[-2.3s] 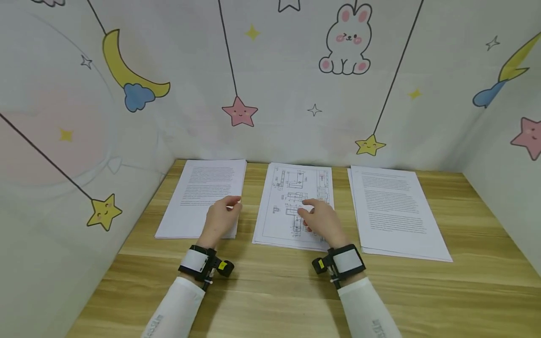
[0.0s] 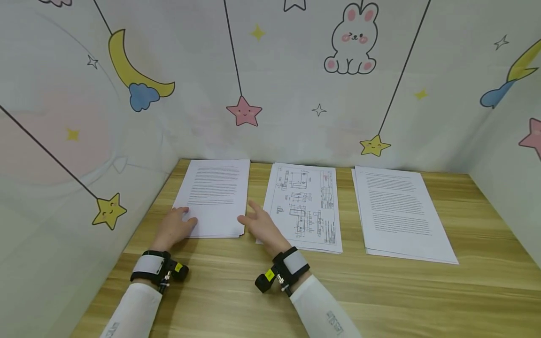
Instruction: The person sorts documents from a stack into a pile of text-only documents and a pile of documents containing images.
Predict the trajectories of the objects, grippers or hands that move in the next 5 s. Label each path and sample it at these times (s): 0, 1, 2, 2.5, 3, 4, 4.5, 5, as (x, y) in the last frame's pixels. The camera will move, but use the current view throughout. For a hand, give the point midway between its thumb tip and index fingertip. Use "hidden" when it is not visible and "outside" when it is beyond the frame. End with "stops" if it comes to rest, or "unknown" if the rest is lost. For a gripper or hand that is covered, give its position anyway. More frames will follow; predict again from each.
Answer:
printed text sheet: (212, 195) (218, 195) (223, 195) (221, 189) (219, 188) (217, 188) (224, 183) (246, 182)
left hand: (188, 213) (191, 213) (196, 210) (189, 204) (182, 204) (184, 202) (190, 197) (210, 196)
right hand: (240, 207) (243, 207) (241, 213) (242, 214) (241, 215) (254, 205) (264, 193) (272, 190)

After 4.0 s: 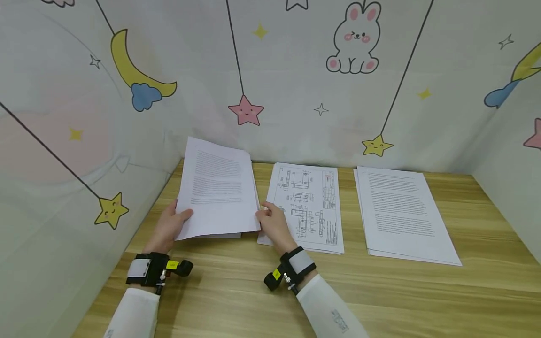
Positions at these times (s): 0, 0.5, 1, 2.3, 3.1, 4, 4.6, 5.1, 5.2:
printed text sheet: (218, 188) (226, 183) (247, 182) (302, 186) (339, 184) (385, 196) (396, 204) stops
left hand: (185, 202) (191, 197) (211, 196) (271, 200) (308, 207) (344, 226) (358, 233) (365, 238) (367, 238)
right hand: (255, 205) (266, 193) (273, 190) (325, 196) (366, 192) (416, 201) (427, 208) (428, 212) (430, 213)

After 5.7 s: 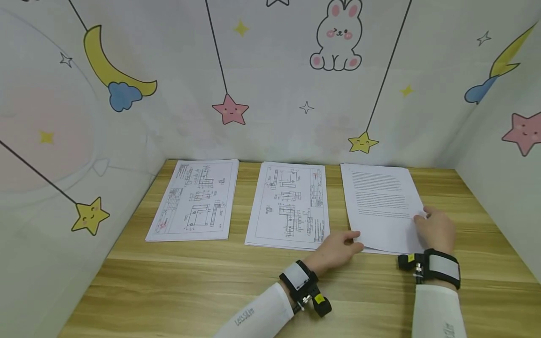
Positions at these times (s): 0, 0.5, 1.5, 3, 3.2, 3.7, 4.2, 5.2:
left hand: (356, 237) (355, 238) (311, 217) (194, 200) (186, 201) (174, 205) (171, 208) (177, 213)
right hand: (413, 212) (409, 210) (364, 194) (267, 202) (255, 205) (236, 212) (223, 218) (221, 217)

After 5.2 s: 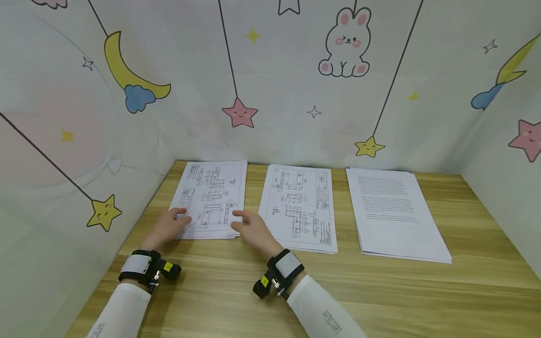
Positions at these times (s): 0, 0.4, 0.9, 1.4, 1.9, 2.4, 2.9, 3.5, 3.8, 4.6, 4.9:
technical drawing sheet: (209, 197) (212, 197) (216, 198) (217, 198) (217, 198) (217, 198) (220, 201) (219, 199) (222, 191) (254, 185) (271, 185)
left hand: (186, 212) (188, 213) (189, 214) (191, 210) (189, 208) (188, 208) (188, 208) (187, 207) (184, 203) (222, 200) (240, 198)
right hand: (229, 216) (236, 212) (243, 209) (241, 210) (239, 206) (248, 203) (239, 208) (234, 213) (239, 207) (272, 204) (291, 199)

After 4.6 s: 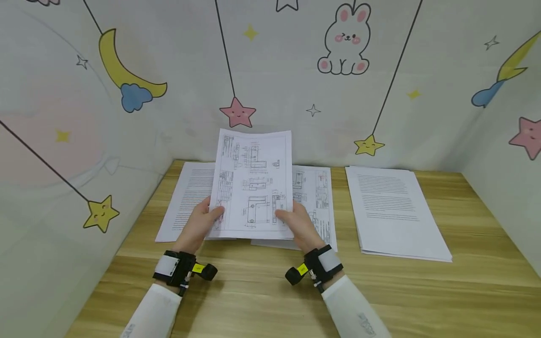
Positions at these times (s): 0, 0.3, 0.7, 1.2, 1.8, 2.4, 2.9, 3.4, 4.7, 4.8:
technical drawing sheet: (253, 185) (271, 185) (289, 186) (296, 202) (297, 204) (299, 208) stops
printed text sheet: (193, 197) (193, 197) (193, 197) (193, 197) (193, 197) (193, 197) (193, 197) (193, 197) (206, 202) (208, 201)
left hand: (220, 200) (239, 198) (258, 199) (267, 209) (265, 215) (243, 206) (201, 203) (182, 206) (182, 211) (182, 211)
right hand: (271, 204) (291, 198) (311, 198) (319, 209) (323, 211) (320, 203) (289, 197) (246, 200) (223, 213) (225, 213)

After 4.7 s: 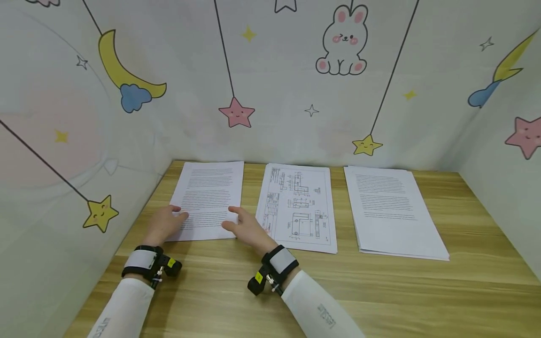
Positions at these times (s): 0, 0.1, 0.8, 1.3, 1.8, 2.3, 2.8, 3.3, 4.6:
printed text sheet: (205, 198) (207, 198) (215, 201) (215, 201) (216, 200) (219, 190) (234, 186) (259, 186) (337, 182)
left hand: (181, 211) (181, 211) (185, 210) (187, 211) (189, 209) (183, 200) (206, 199) (230, 197) (305, 205)
right hand: (222, 213) (224, 212) (236, 209) (228, 214) (236, 216) (244, 209) (264, 206) (286, 204) (369, 201)

